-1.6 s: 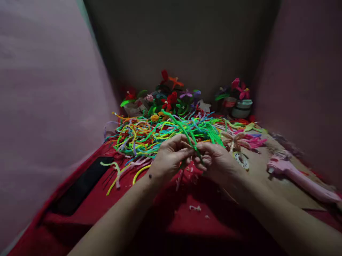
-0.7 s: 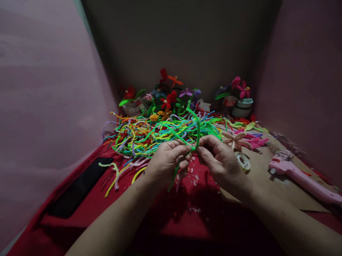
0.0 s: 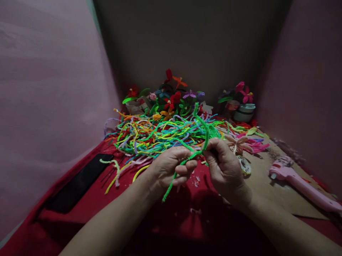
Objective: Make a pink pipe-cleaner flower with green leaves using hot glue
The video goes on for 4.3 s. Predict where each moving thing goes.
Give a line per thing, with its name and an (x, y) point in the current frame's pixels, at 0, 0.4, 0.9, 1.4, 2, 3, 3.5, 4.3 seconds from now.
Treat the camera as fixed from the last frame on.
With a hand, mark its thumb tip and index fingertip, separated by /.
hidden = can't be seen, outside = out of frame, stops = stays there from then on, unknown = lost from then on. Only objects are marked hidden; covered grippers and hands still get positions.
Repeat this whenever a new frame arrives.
green pipe-cleaner leaf: (199, 152) (197, 149) (195, 152) (191, 150) (187, 151) (186, 155) (190, 158) (194, 155)
left hand: (193, 156)/(194, 158) (198, 149)/(193, 158) (199, 150)/(193, 152) (195, 150)/(194, 152) (190, 142)/(183, 147) (186, 140)/(180, 145) (190, 146)/(182, 149) (194, 153)/(190, 152)
right hand: (207, 152)/(205, 153) (201, 149)/(202, 152) (198, 148)/(200, 150) (195, 147)/(194, 148) (188, 155)/(187, 164) (199, 186)/(196, 193) (204, 181)/(199, 191) (192, 158)/(193, 167)

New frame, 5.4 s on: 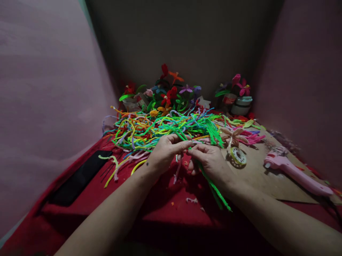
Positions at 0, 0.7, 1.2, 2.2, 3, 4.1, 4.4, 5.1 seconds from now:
green pipe-cleaner leaf: (191, 149) (185, 154) (183, 158) (195, 148) (192, 148) (186, 149) (188, 149) (193, 146)
left hand: (190, 144)/(187, 148) (182, 131)/(178, 136) (174, 126)/(169, 133) (178, 136)/(175, 136) (191, 144)/(186, 151) (188, 150)/(192, 153) (189, 153)/(188, 155) (189, 147)/(187, 155)
right hand: (188, 149)/(191, 159) (186, 160)/(190, 169) (185, 162)/(189, 171) (192, 149)/(194, 157) (191, 151)/(190, 159) (191, 151)/(193, 156) (193, 155)/(195, 165) (198, 146)/(200, 159)

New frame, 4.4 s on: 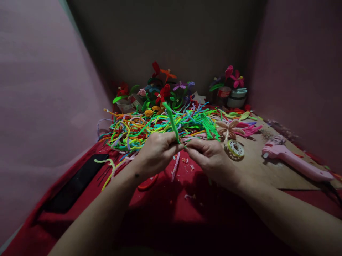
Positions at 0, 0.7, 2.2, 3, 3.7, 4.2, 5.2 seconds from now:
green pipe-cleaner leaf: (182, 144) (185, 141) (191, 143) (195, 149) (191, 157) stops
left hand: (183, 149)/(182, 151) (181, 142)/(179, 151) (189, 140)/(187, 144) (190, 143)/(181, 151) (186, 147)/(182, 155) (182, 142)/(180, 149) (186, 135)/(188, 137)
right hand: (188, 150)/(191, 161) (190, 140)/(193, 153) (191, 144)/(199, 157) (214, 164)/(212, 169) (192, 150)/(200, 161) (180, 148)/(186, 157) (184, 145)/(184, 149)

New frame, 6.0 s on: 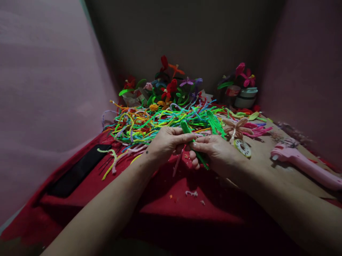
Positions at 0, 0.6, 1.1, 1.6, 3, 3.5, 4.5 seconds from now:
green pipe-cleaner leaf: (193, 144) (189, 141) (187, 140) (186, 137) hidden (191, 134) (193, 132)
left hand: (195, 135)/(184, 143) (192, 132)/(180, 138) (193, 134)/(183, 142) (188, 128)/(177, 133) (195, 150)/(193, 152) (186, 137)/(187, 139) (190, 135)/(191, 137)
right hand: (188, 146)/(189, 152) (187, 148)/(189, 155) (188, 145)/(190, 154) (189, 147)/(189, 154) (195, 152)/(204, 161) (197, 131)/(196, 141) (196, 138)/(201, 143)

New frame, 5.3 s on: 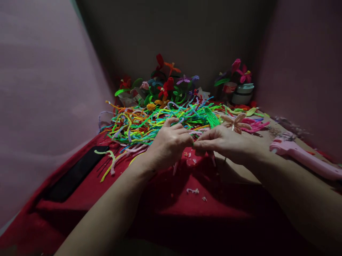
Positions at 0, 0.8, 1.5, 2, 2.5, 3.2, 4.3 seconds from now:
green pipe-cleaner leaf: hidden (185, 120) (190, 127) (191, 133) (188, 137) (188, 138) (189, 125)
left hand: (190, 142)/(191, 147) (196, 132)/(186, 140) (196, 129)/(188, 140) (196, 130)/(196, 131) (190, 128)/(188, 133) (185, 122)/(182, 131) (198, 134)/(189, 140)
right hand: (195, 146)/(200, 155) (191, 138)/(194, 150) (193, 140)/(196, 150) (192, 146)/(197, 156) (189, 144)/(195, 157) (190, 147)/(198, 159) (193, 139)/(196, 152)

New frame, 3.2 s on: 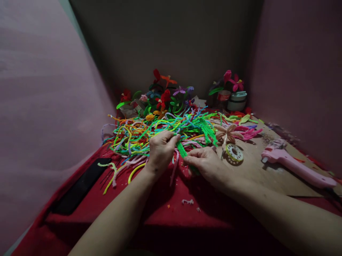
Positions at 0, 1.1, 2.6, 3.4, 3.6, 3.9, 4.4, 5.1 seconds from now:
green pipe-cleaner leaf: (182, 151) (184, 138) (200, 140) (200, 139) (200, 138) (200, 138) (198, 136) (194, 132)
pale pink pipe-cleaner flower: (227, 132) (227, 132) (247, 126) (211, 132) (207, 132) (205, 131) (206, 130) (209, 131)
yellowish tape roll: (234, 154) (234, 154) (246, 155) hidden hidden hidden hidden hidden
left hand: (180, 136)/(177, 144) (191, 147)/(184, 153) (196, 152)/(199, 153) (199, 148)/(201, 153) (197, 148)/(199, 157) (195, 147)/(198, 159) (194, 155)/(202, 154) (196, 151)/(198, 155)
right hand: (185, 160)/(191, 172) (187, 152)/(190, 165) (242, 138)/(242, 140) (202, 148)/(203, 139) (198, 149)/(198, 141) (198, 147)/(197, 148) (197, 146)/(194, 142) (201, 152)/(200, 132)

